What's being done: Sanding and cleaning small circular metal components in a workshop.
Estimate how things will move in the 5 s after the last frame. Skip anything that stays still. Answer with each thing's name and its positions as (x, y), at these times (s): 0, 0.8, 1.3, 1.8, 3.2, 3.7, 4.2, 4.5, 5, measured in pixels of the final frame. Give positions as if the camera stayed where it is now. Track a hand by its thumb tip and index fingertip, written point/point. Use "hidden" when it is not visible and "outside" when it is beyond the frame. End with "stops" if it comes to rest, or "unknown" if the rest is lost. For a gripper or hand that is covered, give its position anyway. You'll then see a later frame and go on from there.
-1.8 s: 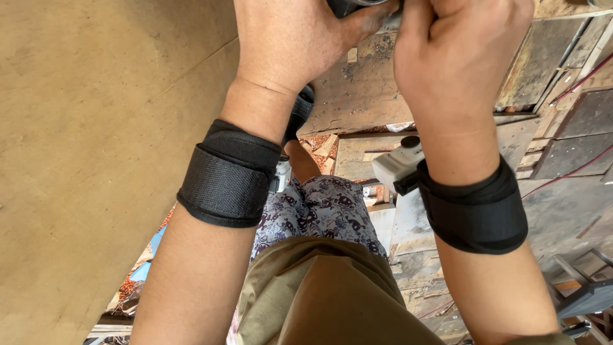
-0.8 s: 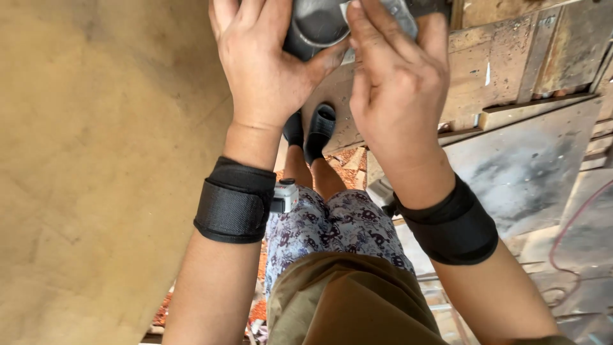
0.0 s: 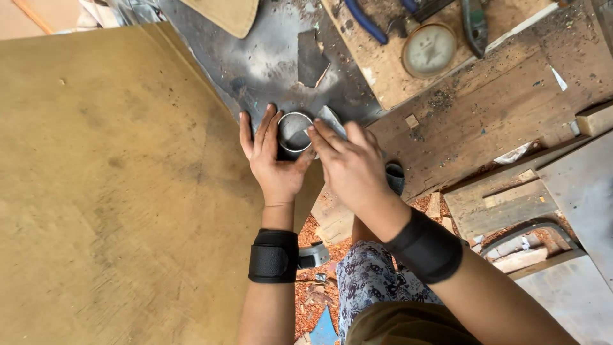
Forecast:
metal ring: (295, 132) (297, 133) (280, 106) (296, 110) (296, 109) (292, 113) (297, 117) (273, 114) (278, 123)
worn sandpaper strip with yellow back: (328, 122) (354, 106) (342, 122) (310, 99) (309, 114) (296, 97) (333, 117) (321, 116) (310, 117)
left hand: (314, 146)/(281, 114) (324, 154)/(267, 119) (299, 124)/(294, 116) (310, 130)/(308, 124) (310, 135)/(303, 123) (308, 133)/(303, 120) (313, 131)/(308, 126) (288, 124)/(292, 115) (299, 126)/(289, 134)
right hand: (321, 152)/(314, 128) (357, 110)/(351, 90) (353, 116)/(332, 79) (305, 129)/(288, 106) (304, 143)/(286, 123) (289, 115)/(273, 105) (317, 120)/(312, 93) (318, 121)/(306, 83) (310, 120)/(311, 95)

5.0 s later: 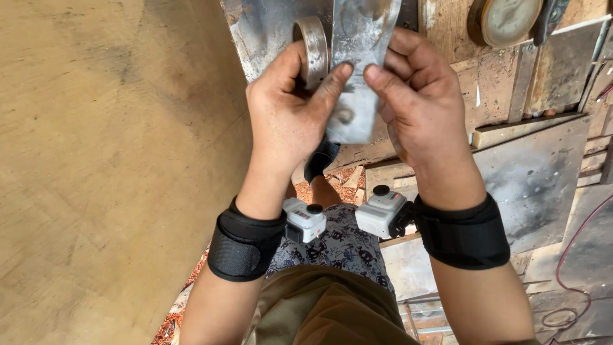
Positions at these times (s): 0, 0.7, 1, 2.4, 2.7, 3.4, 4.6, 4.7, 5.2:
metal ring: (310, 52) (268, 83) (285, 75) hidden hidden hidden hidden hidden hidden
worn sandpaper strip with yellow back: (358, 62) (302, 110) (346, 95) hidden hidden hidden hidden hidden hidden
left hand: (342, 70)/(325, 76) (301, 121)/(284, 92) (304, 112)/(298, 93) (555, 191)/(570, 177) outside outside outside outside outside
right hand: (375, 69)/(377, 29) (438, 209)/(444, 231) (518, 255)/(516, 239) (495, 256)/(501, 252) outside outside outside outside outside

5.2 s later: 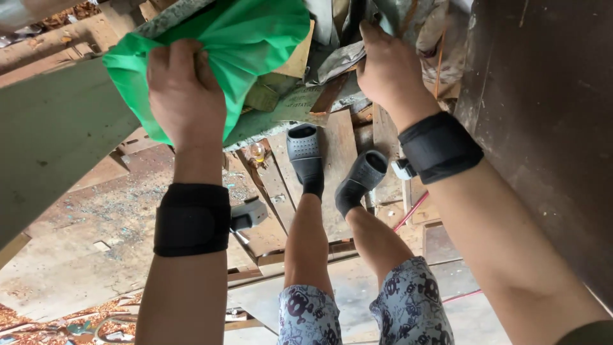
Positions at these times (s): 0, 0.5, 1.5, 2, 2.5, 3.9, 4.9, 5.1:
green plastic bag: (218, 53) (222, 84) (201, 99) (233, 83) (216, 88) (194, 99) (217, 150) (217, 150)
gray sandpaper sheet: hidden hidden hidden hidden (269, 103) (250, 110) (369, 186) (427, 211)
crumpled silvery-gray scrap: (339, 62) (338, 77) (319, 74) stops
left hand: (201, 52)/(197, 50) (202, 64)/(201, 54) (209, 90)/(204, 83) (237, 117)/(225, 94) (195, 106)/(184, 91) (175, 107)/(156, 85) (398, 245)/(325, 166) (449, 250)/(411, 198)
right hand: (364, 60)/(364, 21) (355, 84)/(357, 71) (276, 136)/(270, 129) (299, 108)/(297, 103) (285, 113)/(282, 115) (263, 94)/(268, 99) (419, 176)/(414, 173) (481, 192)/(481, 172)

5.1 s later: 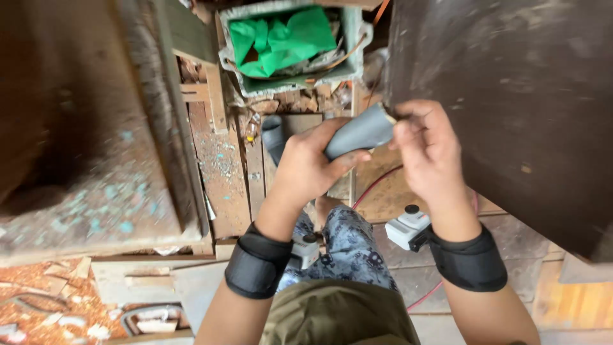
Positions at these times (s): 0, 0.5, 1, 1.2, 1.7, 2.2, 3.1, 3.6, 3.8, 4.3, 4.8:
gray sandpaper sheet: (361, 132) (379, 199) outside outside outside outside outside outside outside outside outside
left hand: (369, 159)/(353, 120) (355, 204)/(351, 193) outside outside outside outside outside outside outside outside outside
right hand: (394, 123)/(396, 113) (382, 173)/(377, 171) (145, 328)/(143, 311) outside outside outside outside (1, 59)/outside (11, 46)/(19, 38) outside outside

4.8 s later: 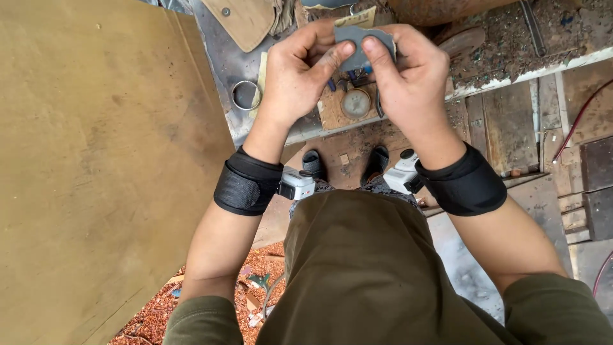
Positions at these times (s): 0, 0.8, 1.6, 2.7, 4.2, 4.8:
metal ring: (246, 95) (246, 95) (221, 67) (222, 59) (230, 75) (229, 75)
small torn gray sandpaper piece: (364, 44) (330, 147) (295, 114) (273, 94) hidden hidden
left hand: (348, 49)/(348, 27) (319, 147)/(311, 149) (237, 94)/(229, 88) (274, 104)/(273, 99) (281, 111)/(277, 103) (278, 108)/(274, 102)
right hand: (366, 43)/(369, 35) (335, 142)/(322, 131) (287, 114)/(280, 106) (278, 103)/(266, 86) (273, 87)/(269, 76) (267, 94)/(264, 82)

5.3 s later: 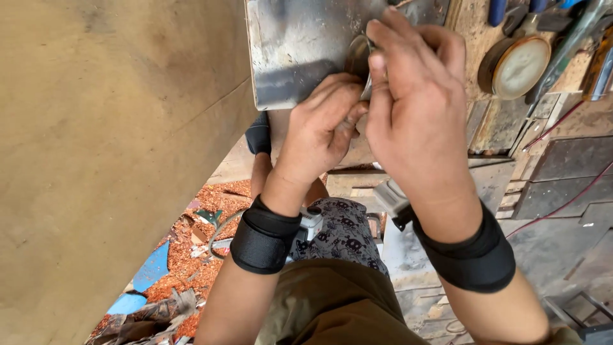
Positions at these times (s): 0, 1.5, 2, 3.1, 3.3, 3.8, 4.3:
metal ring: (360, 61) (373, 71) (361, 75) (349, 67) (354, 67) (348, 71) (350, 73)
small torn gray sandpaper piece: (372, 46) (382, 44) (436, 30) hidden hidden (355, 79) (356, 79)
left hand: (367, 104)/(363, 89) (369, 113)/(368, 94) (374, 112)/(368, 85) (365, 104)/(363, 85) (367, 106)/(365, 87) (370, 116)/(362, 106) (371, 113)/(367, 96)
right hand: (380, 59)/(372, 24) (399, 55)/(381, 38) (486, 25)/(437, 8) (366, 96)/(358, 58) (373, 97)/(366, 59) (360, 82)/(353, 53) (370, 88)/(355, 65)

